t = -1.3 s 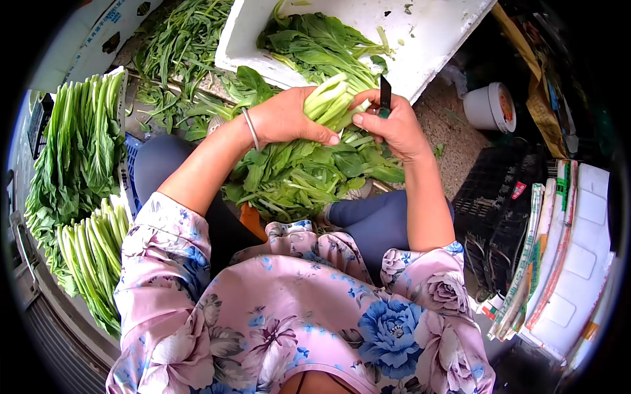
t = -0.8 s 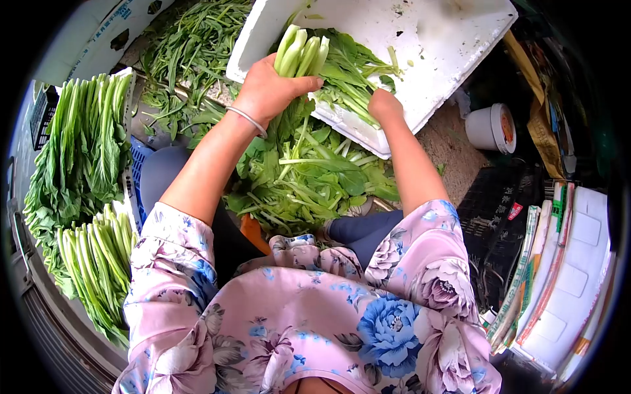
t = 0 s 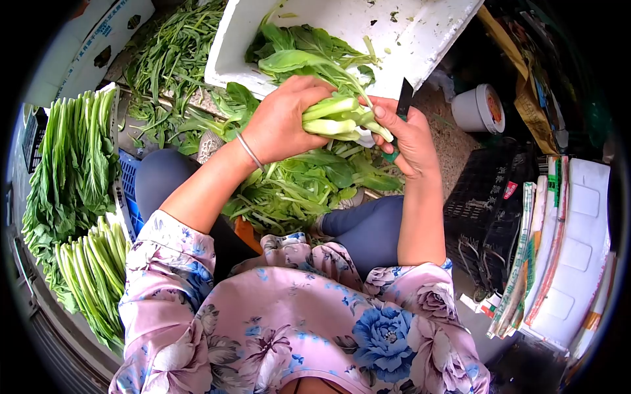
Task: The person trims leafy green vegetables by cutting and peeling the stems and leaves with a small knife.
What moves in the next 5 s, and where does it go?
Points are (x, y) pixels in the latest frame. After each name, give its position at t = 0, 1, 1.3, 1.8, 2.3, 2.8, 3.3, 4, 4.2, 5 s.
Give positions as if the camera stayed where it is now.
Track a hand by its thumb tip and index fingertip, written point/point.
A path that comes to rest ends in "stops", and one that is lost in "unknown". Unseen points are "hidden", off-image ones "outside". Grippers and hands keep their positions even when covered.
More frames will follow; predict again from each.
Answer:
bunch of leafy greens: (308, 118) (256, 105) (271, 117) (286, 128) (256, 92) (286, 111) (284, 109) (282, 118) (272, 100) (276, 89)
small green-handled knife: (400, 116) (427, 129) (378, 128) (355, 123) (334, 93) (358, 89) (358, 104) (347, 106) (364, 101) (432, 89)
leafy green stalk: (330, 69) (358, 152) hidden hidden hidden hidden hidden hidden hidden hidden
left hand: (323, 131)/(330, 106) (286, 114)/(287, 89) (299, 122)/(298, 102) (309, 142)/(314, 120) (280, 74)/(283, 67) (314, 110)/(317, 95) (308, 118)/(310, 105) (300, 127)/(302, 110) (296, 98)/(300, 91) (298, 99)/(293, 77)
right hand: (382, 101)/(366, 103) (441, 126)/(403, 110) (372, 112)/(344, 110) (339, 116)/(330, 115) (338, 96)/(333, 89) (339, 78)/(336, 81) (352, 83)/(340, 98) (325, 97)/(320, 99) (349, 72)/(348, 76) (404, 73)/(404, 65)

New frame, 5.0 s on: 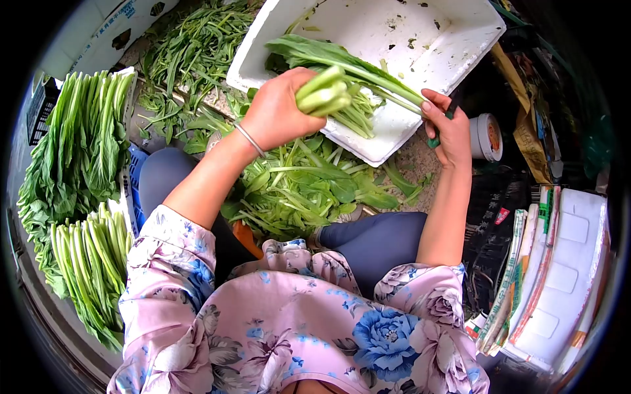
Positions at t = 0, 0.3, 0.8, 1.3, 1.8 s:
bunch of leafy greens: (306, 103) (310, 136) (317, 140) (316, 148) (314, 146)
small green-handled knife: (444, 120) (435, 143) (413, 148) (409, 135) (426, 151)
leafy green stalk: (350, 69) (327, 90) (355, 129) (352, 142) (369, 148)
left hand: (326, 116)/(323, 94) (342, 148)/(347, 133) (329, 165)/(335, 143) (327, 172)/(336, 149) (333, 155)/(353, 123)
right hand: (421, 103)/(421, 95) (409, 131)/(409, 121) (425, 132)/(399, 109) (413, 131)/(398, 116) (445, 125)/(428, 120)

